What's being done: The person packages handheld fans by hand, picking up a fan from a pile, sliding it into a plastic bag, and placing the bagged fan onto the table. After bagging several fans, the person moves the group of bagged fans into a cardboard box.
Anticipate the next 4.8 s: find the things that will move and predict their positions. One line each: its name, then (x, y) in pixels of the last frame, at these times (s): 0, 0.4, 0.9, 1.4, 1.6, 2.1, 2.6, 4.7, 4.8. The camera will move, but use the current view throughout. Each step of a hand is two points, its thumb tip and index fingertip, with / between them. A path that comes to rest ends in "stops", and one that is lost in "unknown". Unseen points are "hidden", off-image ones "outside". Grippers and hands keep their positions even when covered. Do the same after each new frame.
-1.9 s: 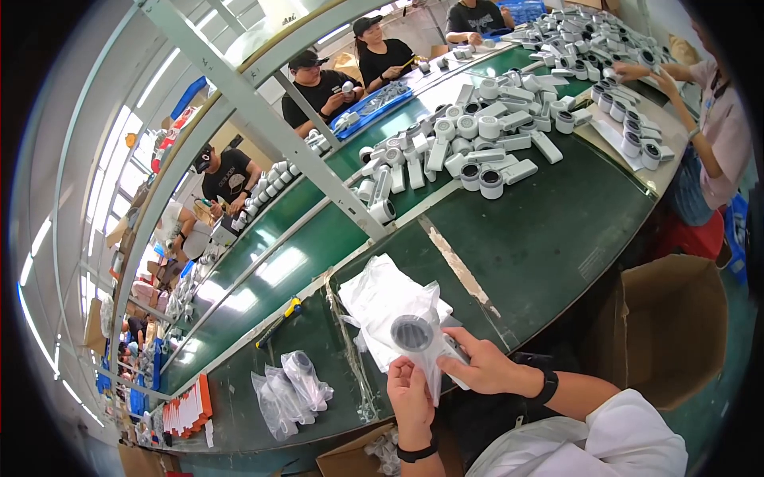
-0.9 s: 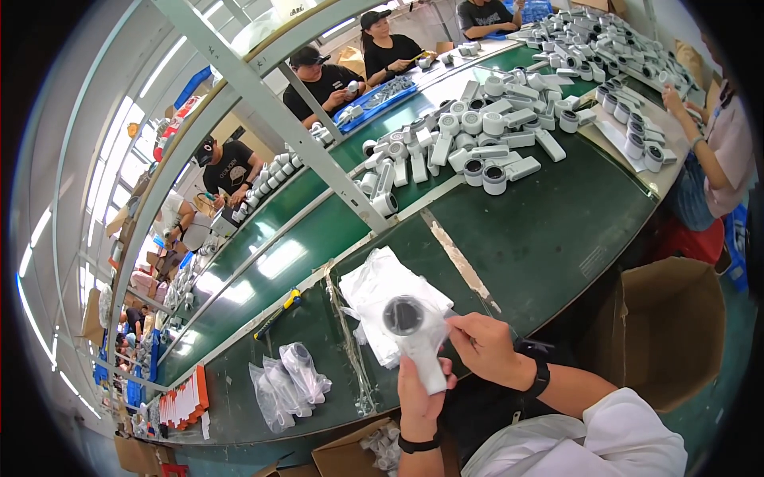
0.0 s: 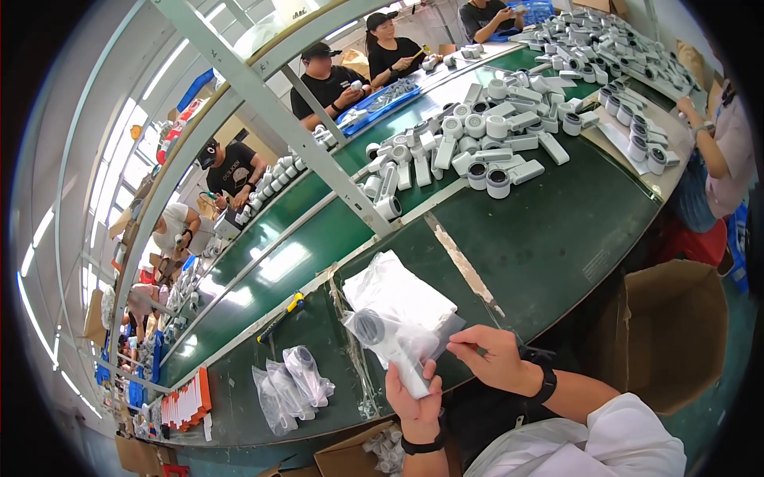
white handheld fan in plastic bag: (392, 347) (399, 347) (304, 398) (259, 426) (258, 422) (257, 415) (258, 406) stops
left hand: (386, 363)/(405, 345) (396, 365)/(415, 344) (329, 420)/(327, 410) (260, 437)/(264, 436) (263, 433)/(263, 433) (275, 432)/(269, 434) (267, 427)/(264, 429) (320, 413)/(307, 413) (329, 411)/(318, 408)
right hand: (451, 348)/(453, 337) (441, 348)/(438, 338) (468, 354)/(468, 349) (484, 339)/(484, 339) (484, 339)/(483, 339) (484, 343)/(484, 342) (481, 344)/(482, 342) (517, 285)/(517, 273) (523, 266)/(523, 251)

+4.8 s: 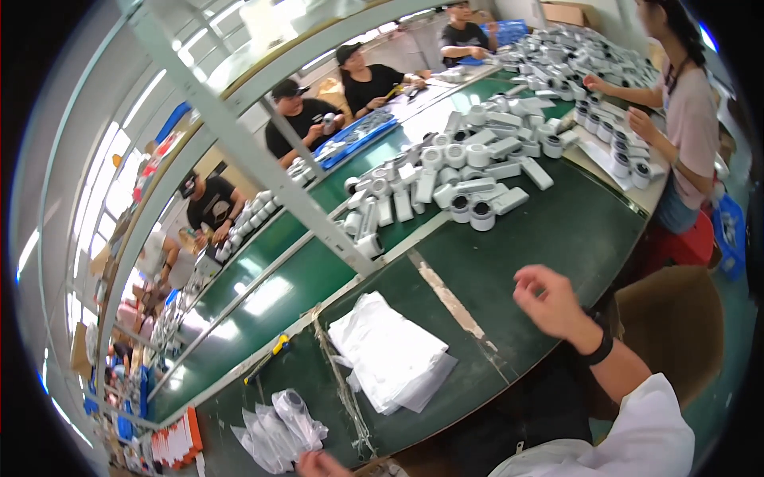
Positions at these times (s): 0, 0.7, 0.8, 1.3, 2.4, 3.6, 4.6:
white handheld fan: (497, 207) (497, 207) (501, 213) (488, 280) (487, 329) (474, 333) (477, 345)
clear plastic bag: hidden hidden hidden hidden (408, 348) (393, 352) (403, 355)
left hand: (326, 451)/(314, 449) (393, 407)/(390, 405) (392, 407)/(390, 404) (392, 406)/(390, 404) (428, 388)/(415, 378) (422, 391)/(416, 389) (426, 376)/(421, 370)
right hand: (517, 300)/(516, 284) (537, 217)/(525, 194) (535, 218)/(527, 196) (528, 270)/(517, 263) (494, 361)/(493, 348) (488, 363)/(485, 348) (514, 334)/(507, 324)

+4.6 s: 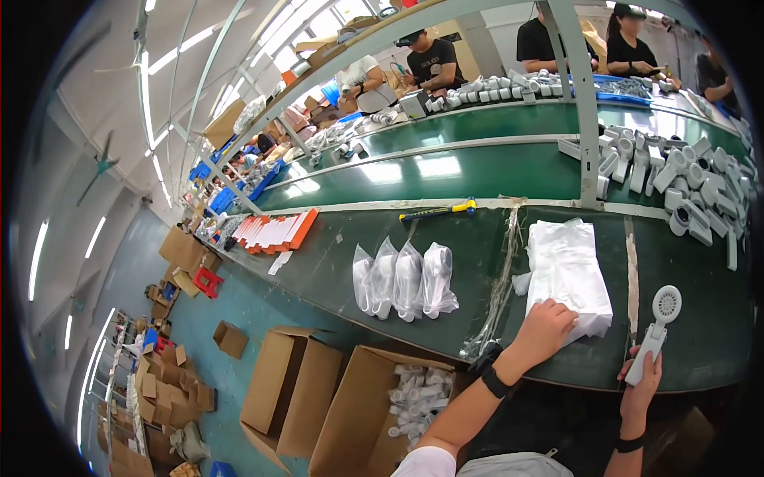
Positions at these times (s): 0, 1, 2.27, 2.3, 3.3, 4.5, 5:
white handheld fan: (657, 327) (612, 320) (569, 366) (569, 364) (585, 331) (477, 323) (336, 283)
clear plastic bag: (571, 292) (571, 292) (578, 297) (578, 297) (586, 335) (490, 322) (335, 280)
left hand: (573, 325)/(575, 316) (560, 313)/(561, 305) (554, 323)/(554, 316) (552, 324)/(552, 317) (578, 380)/(579, 377) (477, 356)/(474, 339) (341, 303)/(325, 296)
right hand: (648, 351)/(647, 339) (586, 342)/(605, 330) (582, 385)/(601, 337) (583, 383)/(601, 334) (586, 355)/(607, 327) (566, 380)/(574, 368) (580, 370)/(583, 366)

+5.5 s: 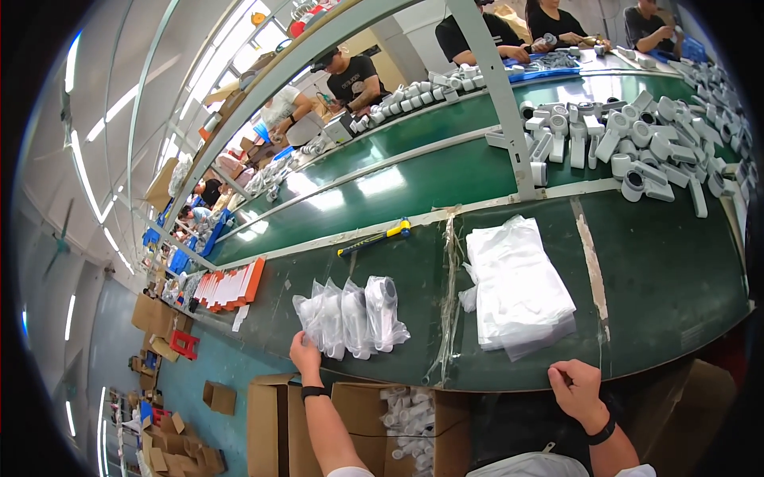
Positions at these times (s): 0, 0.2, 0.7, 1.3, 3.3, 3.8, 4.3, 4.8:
white handheld fan in plastic bag: (319, 315) (319, 315) (322, 308) (324, 308) (345, 300) (347, 299) (348, 300) (340, 304)
white handheld fan in plastic bag: (383, 311) (383, 311) (383, 311) (386, 309) (404, 299) (410, 291) (414, 293) (410, 300)
white handheld fan in plastic bag: (356, 318) (356, 318) (359, 309) (361, 309) (383, 295) (388, 290) (391, 290) (386, 295)
white handheld fan in plastic bag: (334, 318) (334, 318) (339, 308) (342, 308) (362, 302) (366, 299) (369, 300) (361, 306)
white handheld fan: (307, 320) (310, 315) (310, 315) (313, 313) (333, 302) (336, 301) (336, 301) (327, 305)
clear plastic bag: (307, 318) (310, 315) (310, 315) (313, 313) (333, 302) (336, 301) (336, 301) (327, 305)
left hand: (309, 336)/(299, 332) (308, 325)/(296, 320) (370, 330)/(336, 309) (363, 326)/(337, 312) (392, 329)/(368, 310) (400, 322)/(374, 307) (401, 324)/(375, 314) (394, 334)/(368, 325)

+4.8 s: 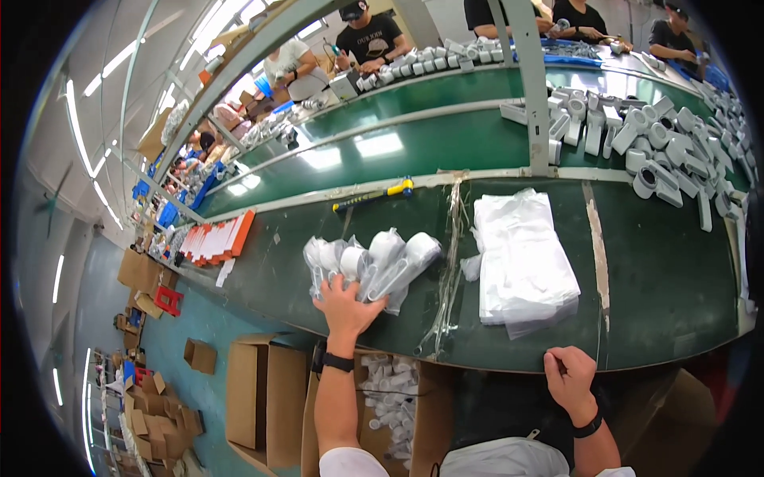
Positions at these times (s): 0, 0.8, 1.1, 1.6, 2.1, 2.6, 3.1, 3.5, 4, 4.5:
white handheld fan in plastic bag: (332, 264) (346, 256) (347, 255) (317, 271) (290, 436) hidden hidden hidden hidden hidden
white handheld fan in plastic bag: (407, 265) (415, 252) (416, 249) (392, 260) (304, 417) (380, 443) hidden hidden hidden hidden
white handheld fan in plastic bag: (381, 258) (392, 248) (393, 244) (362, 258) (300, 426) hidden hidden hidden hidden hidden
white handheld fan in plastic bag: (353, 267) (367, 258) (369, 254) (339, 270) (295, 431) hidden hidden hidden hidden hidden
white handheld fan: (315, 265) (331, 261) (331, 261) (300, 276) (284, 443) hidden hidden hidden hidden hidden
clear plastic bag: (315, 265) (331, 261) (331, 261) (300, 276) (284, 443) hidden hidden hidden hidden hidden
left hand: (384, 301)/(357, 289) (405, 285)/(374, 271) (404, 282)/(375, 271) (377, 305)/(348, 293) (322, 439)/(301, 445) (387, 451)/(387, 460) (415, 443)/(418, 445) (343, 417)/(346, 420) (435, 307)/(429, 300) (441, 314)/(433, 309)
right hand: (550, 355)/(552, 356) (549, 355)/(551, 356) (548, 356)/(549, 357) (550, 356)/(552, 357) (559, 350)/(560, 350) (570, 343)/(571, 347) (555, 351)/(557, 355) (538, 353)/(542, 357) (636, 338)/(637, 326) (660, 161)/(669, 156)

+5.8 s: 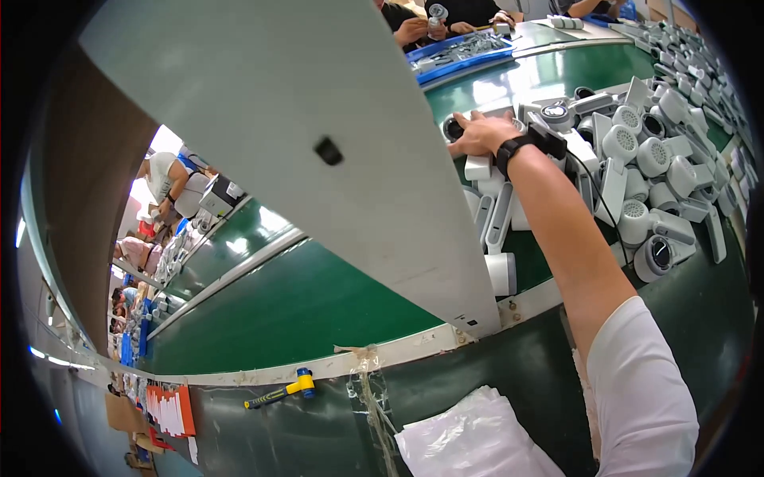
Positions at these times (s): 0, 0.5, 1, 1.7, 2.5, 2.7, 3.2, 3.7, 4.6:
white handheld fan: hidden hidden hidden hidden (655, 248) (654, 425) (632, 468) (623, 458) (617, 454)
right hand: (445, 152)/(459, 113) (490, 149)/(489, 119) (463, 169)/(466, 148) (481, 239)/(497, 197) (678, 265)/(675, 224) (655, 467)/(673, 396) outside/(630, 462) outside/(626, 458) (612, 476)/(617, 450)

